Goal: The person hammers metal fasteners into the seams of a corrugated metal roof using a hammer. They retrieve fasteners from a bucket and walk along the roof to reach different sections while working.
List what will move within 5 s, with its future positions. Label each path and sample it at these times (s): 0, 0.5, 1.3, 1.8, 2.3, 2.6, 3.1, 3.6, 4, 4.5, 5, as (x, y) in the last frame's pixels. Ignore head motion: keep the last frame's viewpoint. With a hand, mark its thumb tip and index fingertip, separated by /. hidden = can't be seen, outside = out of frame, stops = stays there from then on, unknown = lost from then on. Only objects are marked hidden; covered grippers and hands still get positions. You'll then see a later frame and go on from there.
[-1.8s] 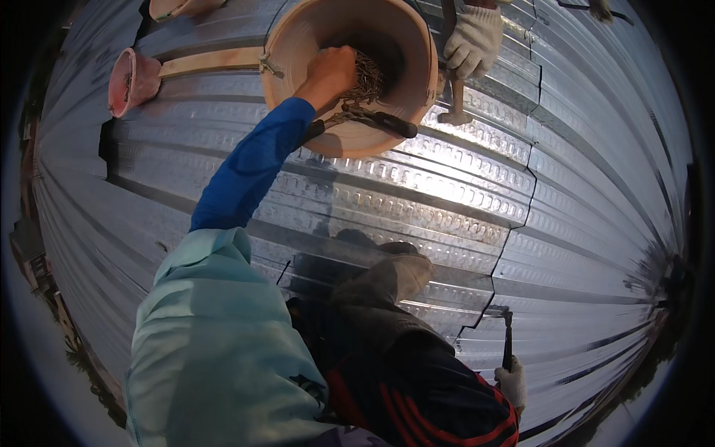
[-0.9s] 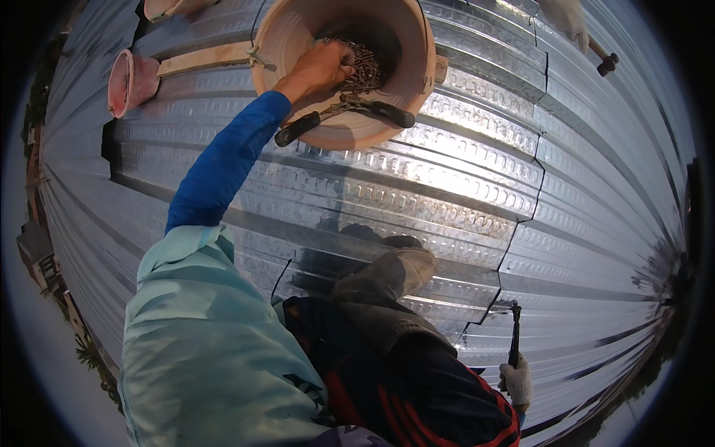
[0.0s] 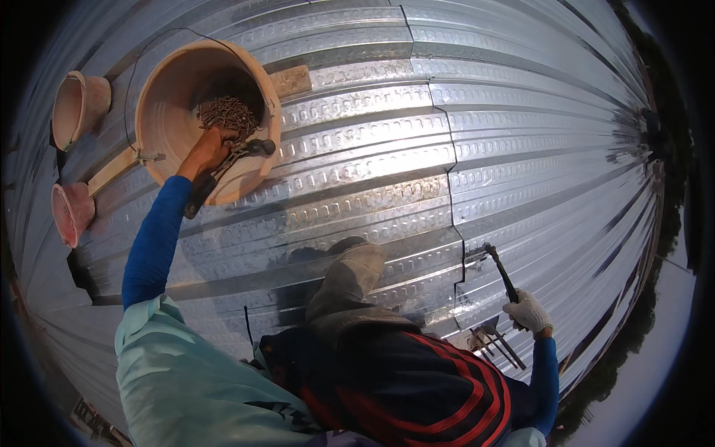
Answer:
long-handled metal pincers: (506, 282) (503, 283) (499, 280) (501, 281) (511, 303) (512, 311) (509, 306) (486, 334) (477, 340) (470, 335) (473, 334)
left hand: (228, 145)/(237, 134) (223, 135)/(228, 135) (230, 122)/(232, 113) (209, 131)/(211, 115) (197, 137)/(198, 118) (431, 241)/(459, 223) (518, 306)/(506, 320) (485, 333)/(486, 341) (469, 341)/(465, 349) (464, 333)/(465, 341) (466, 330)/(465, 336)
right hand: (508, 308)/(511, 305) (502, 310)/(505, 308) (499, 309)/(500, 307) (499, 308)/(501, 310) (514, 328)/(514, 322) (520, 328)/(518, 324) (519, 327)/(526, 308) (496, 354)/(502, 336) (488, 351)/(492, 340) (482, 342)/(484, 332) (481, 338)/(484, 326)

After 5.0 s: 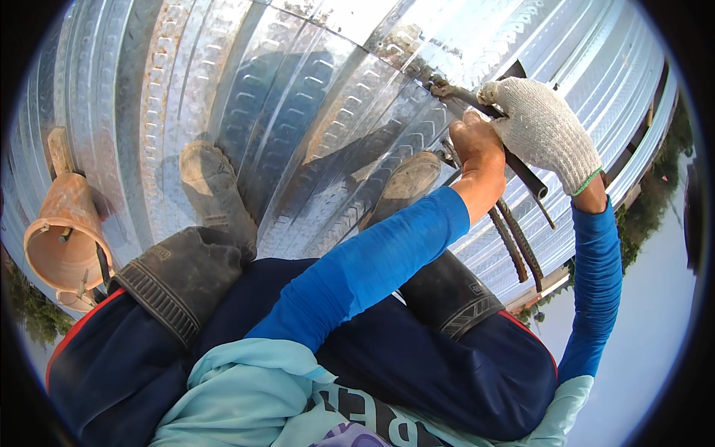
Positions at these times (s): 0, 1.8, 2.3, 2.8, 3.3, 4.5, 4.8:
long-handled metal pincers: (483, 116) (473, 124) (478, 124) (479, 132) (485, 141) (481, 128) (485, 132)
left hand: (469, 113)/(479, 120) (460, 127)/(473, 139) (458, 120)/(475, 129) (480, 97)/(481, 114) (472, 93)/(477, 118) (479, 89)/(474, 123) (473, 98)/(473, 124)
right hand: (496, 123)/(492, 97) (501, 137)/(494, 112) (496, 128)/(495, 118) (498, 130)/(494, 117) (489, 169)/(488, 121) (513, 140)/(513, 120) (510, 140)/(510, 120)

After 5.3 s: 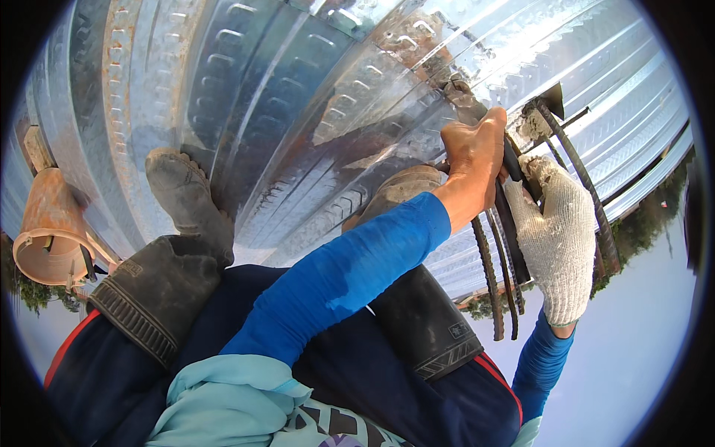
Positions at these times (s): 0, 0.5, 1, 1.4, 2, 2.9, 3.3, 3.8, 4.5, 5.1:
long-handled metal pincers: (504, 168) (522, 165) outside outside outside outside outside outside outside outside
left hand: (498, 113)/(497, 143) (552, 111)/(520, 142) outside outside outside outside outside outside outside outside
right hand: (518, 186)/(530, 171) (572, 233)/(592, 188) unknown

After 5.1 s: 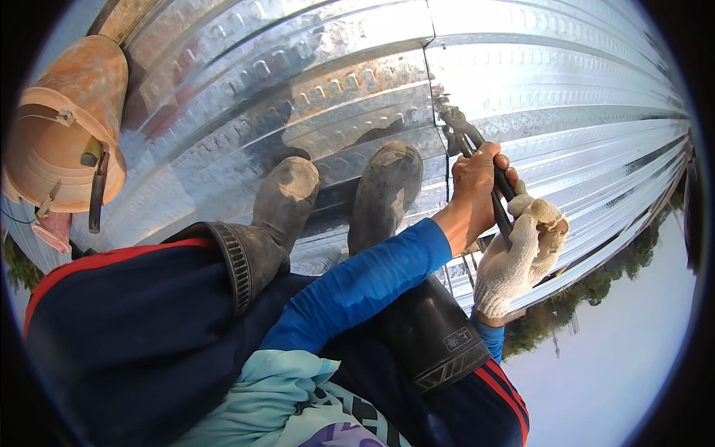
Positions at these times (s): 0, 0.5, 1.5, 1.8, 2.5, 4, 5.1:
long-handled metal pincers: (492, 170) (490, 178) (480, 177) (468, 174) (466, 203) (503, 189) (468, 180)
left hand: (498, 146)/(495, 155) (499, 152)/(487, 172) (480, 129)/(478, 156) (462, 148)/(420, 132) (449, 196)/(469, 182) (492, 189)/(511, 168) (504, 184)/(499, 172)
right hand: (529, 217)/(538, 202) (512, 191)/(484, 190) (494, 208)/(488, 216) (478, 194)/(472, 199) (478, 193)/(472, 201) (515, 193)/(545, 183) (460, 226)/(461, 207)

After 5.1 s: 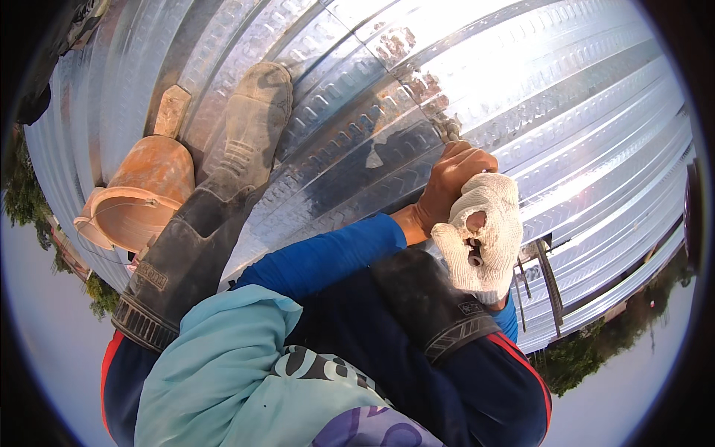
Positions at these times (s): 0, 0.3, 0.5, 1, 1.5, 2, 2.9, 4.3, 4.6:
long-handled metal pincers: (465, 190) (483, 182) (481, 192) (478, 198) (480, 191) (477, 190) (471, 202) (439, 180) (431, 177)
left hand: (499, 186)/(489, 175) (498, 181)/(506, 176) (484, 197)/(502, 190) (492, 209)/(507, 195) (465, 193)/(455, 160) (464, 174)/(449, 161) (481, 167)/(475, 181) (450, 165)/(454, 180) (432, 166)/(426, 163)
right hand: (467, 235)/(472, 216) (554, 266)/(557, 221) (577, 225)/(556, 195) (506, 209)/(489, 208) (507, 211)/(507, 188) (510, 204)/(506, 191) (478, 199)/(457, 211) (421, 194)/(422, 192) (409, 210)/(409, 206)

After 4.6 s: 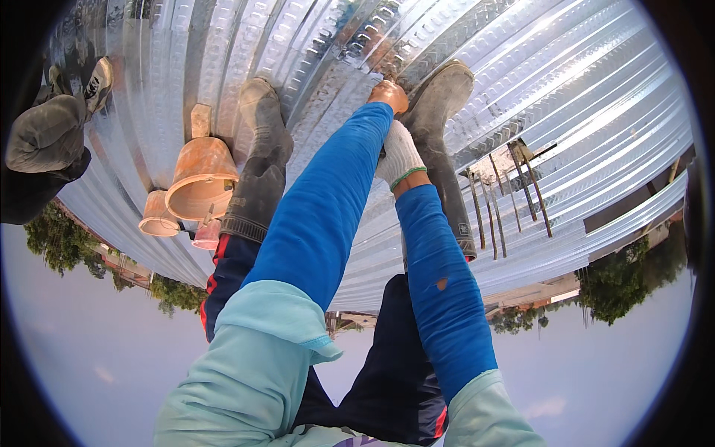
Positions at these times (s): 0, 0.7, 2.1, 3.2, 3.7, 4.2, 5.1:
long-handled metal pincers: (388, 112) (389, 114) (385, 122) (418, 123) (416, 115) (426, 105) (423, 109)
left hand: (394, 103)/(391, 101) (398, 94)/(399, 101) (392, 106)/(382, 111) (419, 83)/(416, 103) (417, 78)/(415, 104) (434, 86)/(434, 103) (427, 91)/(427, 106)
right hand: (366, 140)/(367, 138) (371, 136)/(378, 134) (367, 150)/(369, 146) (415, 128)/(416, 137) (423, 110)/(419, 122) (436, 137)/(437, 100) (423, 140)/(436, 120)

